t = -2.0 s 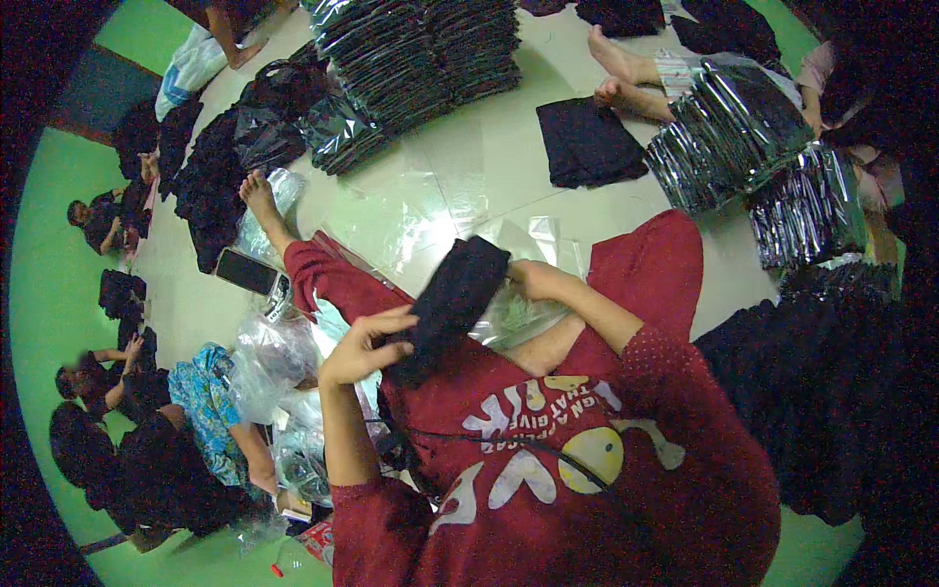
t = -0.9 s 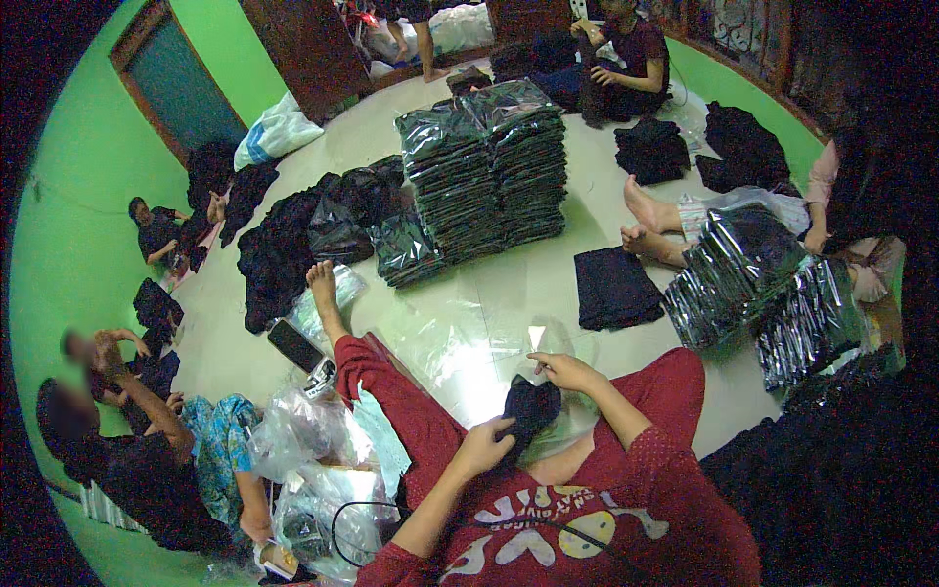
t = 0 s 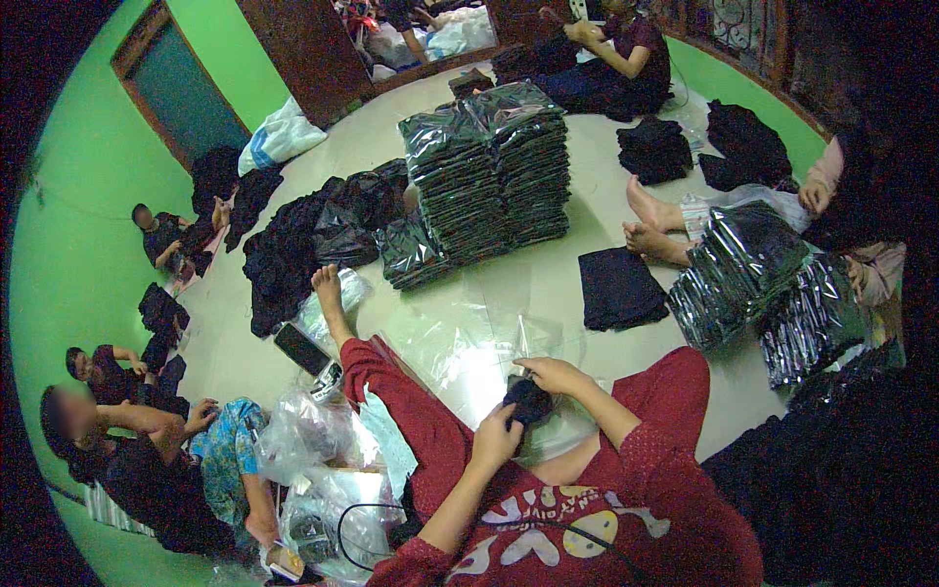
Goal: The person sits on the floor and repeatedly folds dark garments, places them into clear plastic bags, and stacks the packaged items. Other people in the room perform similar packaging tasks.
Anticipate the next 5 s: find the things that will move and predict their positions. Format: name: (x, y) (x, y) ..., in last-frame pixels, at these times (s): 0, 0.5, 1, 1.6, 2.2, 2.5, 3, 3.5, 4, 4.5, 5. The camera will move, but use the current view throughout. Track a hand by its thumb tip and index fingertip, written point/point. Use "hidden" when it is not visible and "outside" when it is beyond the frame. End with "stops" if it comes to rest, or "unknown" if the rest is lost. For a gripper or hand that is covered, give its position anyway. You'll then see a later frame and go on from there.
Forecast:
folded black garment: (525, 405) (515, 390) (520, 391) (519, 387) (528, 384) (529, 384) (535, 374) (512, 367) (520, 351) (516, 356) (517, 364)
clear plastic bag: (531, 367) (519, 358) (530, 362) (529, 356) (527, 356) (528, 354) (532, 350) (510, 351) (516, 341) (513, 347) (515, 353)
left hand: (516, 422)/(512, 405) (508, 410)/(501, 394) (512, 412)/(505, 397) (511, 410)/(505, 397) (533, 410)/(522, 398) (533, 410)/(522, 397) (532, 392)/(525, 384) (515, 396)/(509, 382) (526, 377)/(511, 365) (519, 395)/(506, 379) (548, 415)/(539, 389)
right hand: (535, 376)/(517, 361) (523, 359)/(507, 332) (583, 374)/(582, 352) (556, 397)/(554, 377) (546, 412)/(544, 402) (548, 405)/(551, 400) (559, 397)/(560, 397) (544, 396)/(544, 395) (552, 389)/(552, 388) (553, 397)/(551, 389) (557, 397)/(554, 389)

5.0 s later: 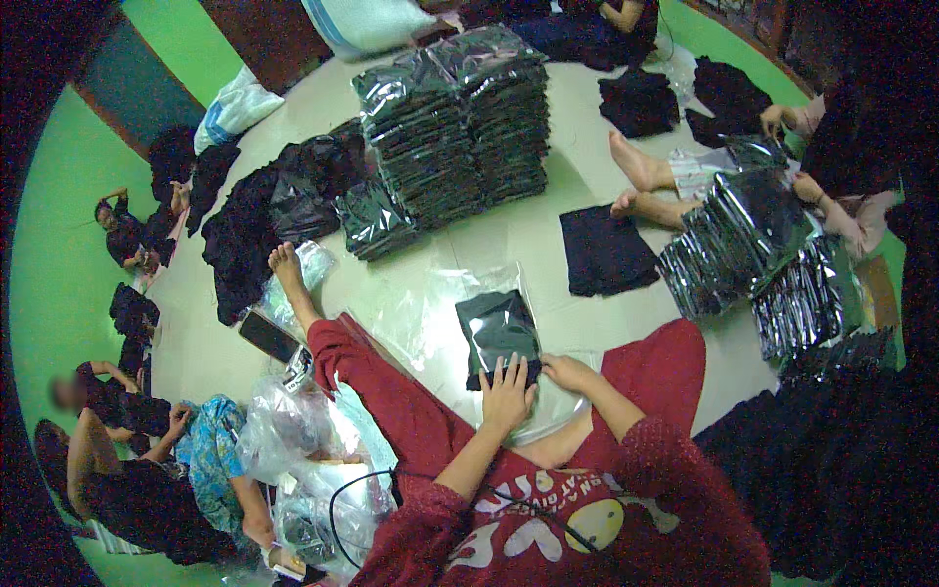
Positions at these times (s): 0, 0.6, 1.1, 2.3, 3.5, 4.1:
folded black garment: (497, 335) (494, 326) (496, 324) (515, 382) (515, 318) (509, 315)
clear plastic bag: (494, 323) (495, 321) (496, 324) (515, 373) (514, 318) (506, 315)
left hand: (534, 388)/(523, 361) (522, 316)/(502, 289) (472, 363)/(463, 362) (436, 358)/(449, 363) (507, 279)/(491, 271) (461, 272)/(452, 268)
right hand: (542, 368)/(539, 359) (540, 367)/(544, 363) (543, 368)/(545, 367) (582, 322)/(575, 325) (554, 369)/(556, 366) (555, 371)/(557, 369)

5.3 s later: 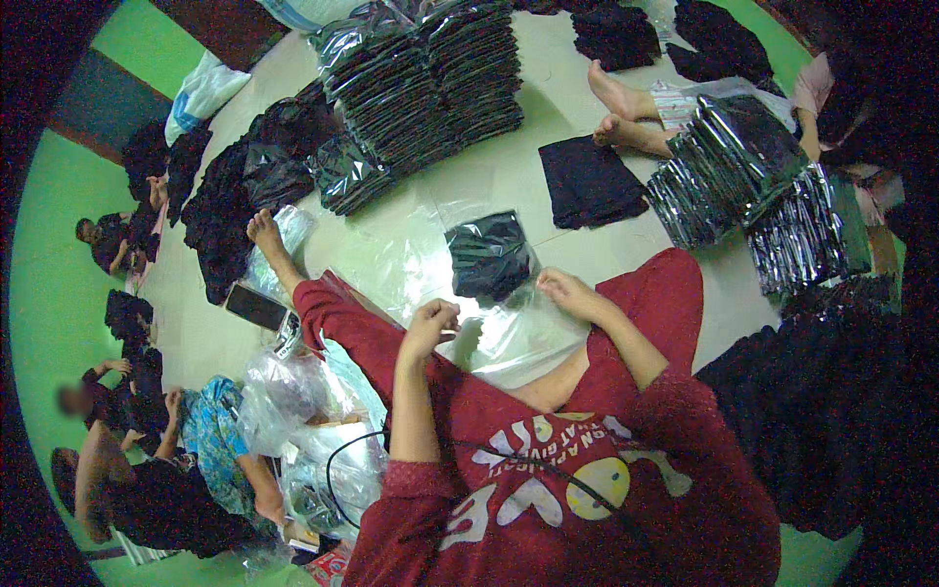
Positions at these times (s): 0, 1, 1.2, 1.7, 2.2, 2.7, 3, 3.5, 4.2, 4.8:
folded black garment: (489, 257) (503, 243) (503, 243) (503, 243) (501, 243) (500, 244) (501, 245) (500, 250) (506, 254) (507, 257)
clear plastic bag: (489, 257) (503, 243) (503, 243) (503, 243) (501, 243) (500, 244) (501, 245) (500, 250) (506, 254) (507, 257)
left hand: (453, 308)/(454, 316) (461, 319)/(463, 319) (490, 317)/(497, 304) (541, 307)/(546, 297) (556, 315)/(558, 296) (557, 306)/(557, 294) (555, 303)/(554, 293) (299, 408)/(291, 403) (462, 325)/(466, 311) (489, 289)/(487, 281)
right hand: (537, 286)/(536, 280) (571, 288)/(565, 284) (581, 287)/(570, 277) (564, 262)/(558, 238) (527, 281)/(532, 236) (530, 281)/(532, 236) (527, 278)/(533, 235) (530, 284)/(531, 241) (575, 252)/(572, 222) (578, 263)/(576, 233)

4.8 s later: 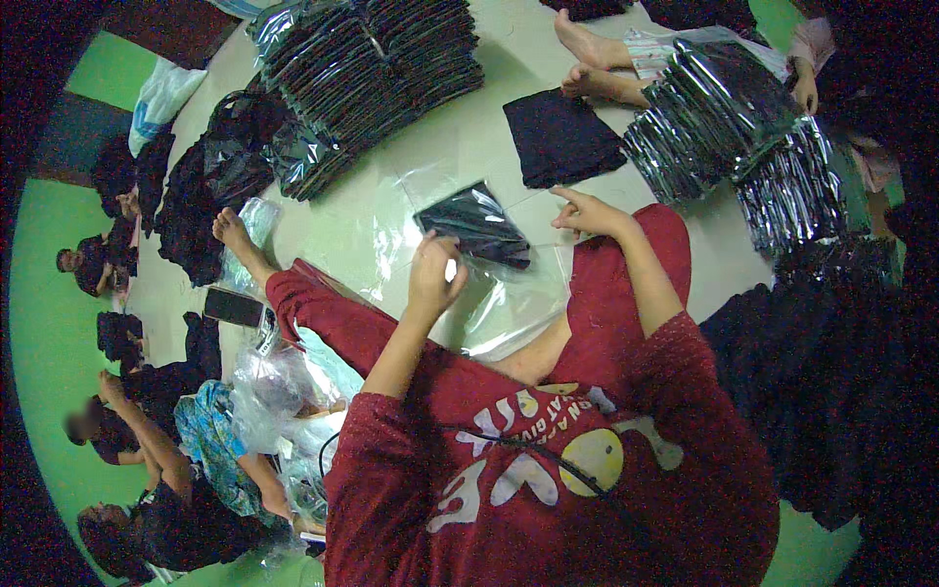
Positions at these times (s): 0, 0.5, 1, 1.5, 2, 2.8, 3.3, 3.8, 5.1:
folded black garment: (474, 226) (433, 338) (413, 338) (421, 205) (457, 218) (457, 221) (453, 214) (469, 269) (476, 273)
clear plastic bag: (474, 226) (436, 332) (416, 332) (420, 202) (457, 218) (457, 221) (453, 214) (469, 269) (476, 273)
left hand: (458, 262)/(455, 254) (321, 354)/(314, 351) (315, 375)/(305, 373) (345, 229)/(345, 225) (435, 268)/(433, 270) (513, 259)/(504, 225) (450, 258)/(454, 236) (472, 239)/(436, 217) (375, 374)/(363, 372)
right hand: (553, 225)/(549, 192) (531, 267)/(494, 202) (502, 274)/(482, 250) (489, 184)/(495, 180) (520, 240)/(524, 237) (521, 242)/(524, 240) (537, 236)/(532, 233) (537, 238)/(532, 233) (538, 236)/(527, 225)

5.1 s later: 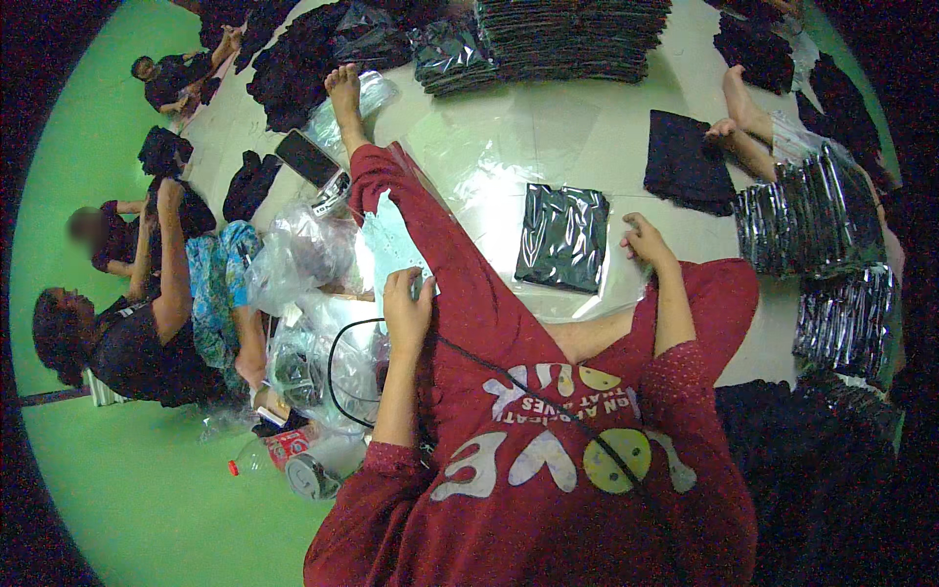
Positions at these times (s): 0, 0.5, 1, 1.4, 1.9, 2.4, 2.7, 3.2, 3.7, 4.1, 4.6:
left hand: (428, 280)/(417, 274) (427, 280)/(420, 275) (426, 280)/(419, 276) (431, 282)/(423, 275) (422, 276)/(419, 272) (417, 273)/(417, 274) (400, 220)/(401, 221) (538, 195)/(536, 186) (567, 227)/(557, 194) (578, 225)/(574, 192) (570, 290)/(582, 273)

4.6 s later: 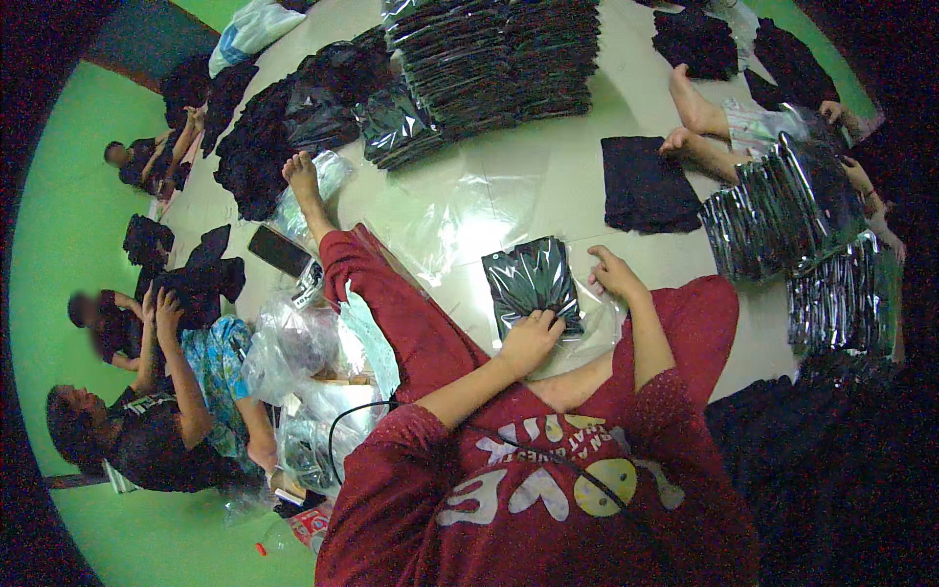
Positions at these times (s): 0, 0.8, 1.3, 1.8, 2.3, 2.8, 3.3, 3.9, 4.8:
folded black garment: (531, 289) (530, 293) (398, 217) (392, 118) stops
clear plastic bag: (531, 289) (530, 293) (398, 217) (392, 118) stops
left hand: (550, 342)/(558, 323) (546, 290)/(566, 276) (366, 221)/(353, 203) (358, 128)/(350, 125) (360, 122)/(349, 135) (396, 147)/(397, 129) unknown

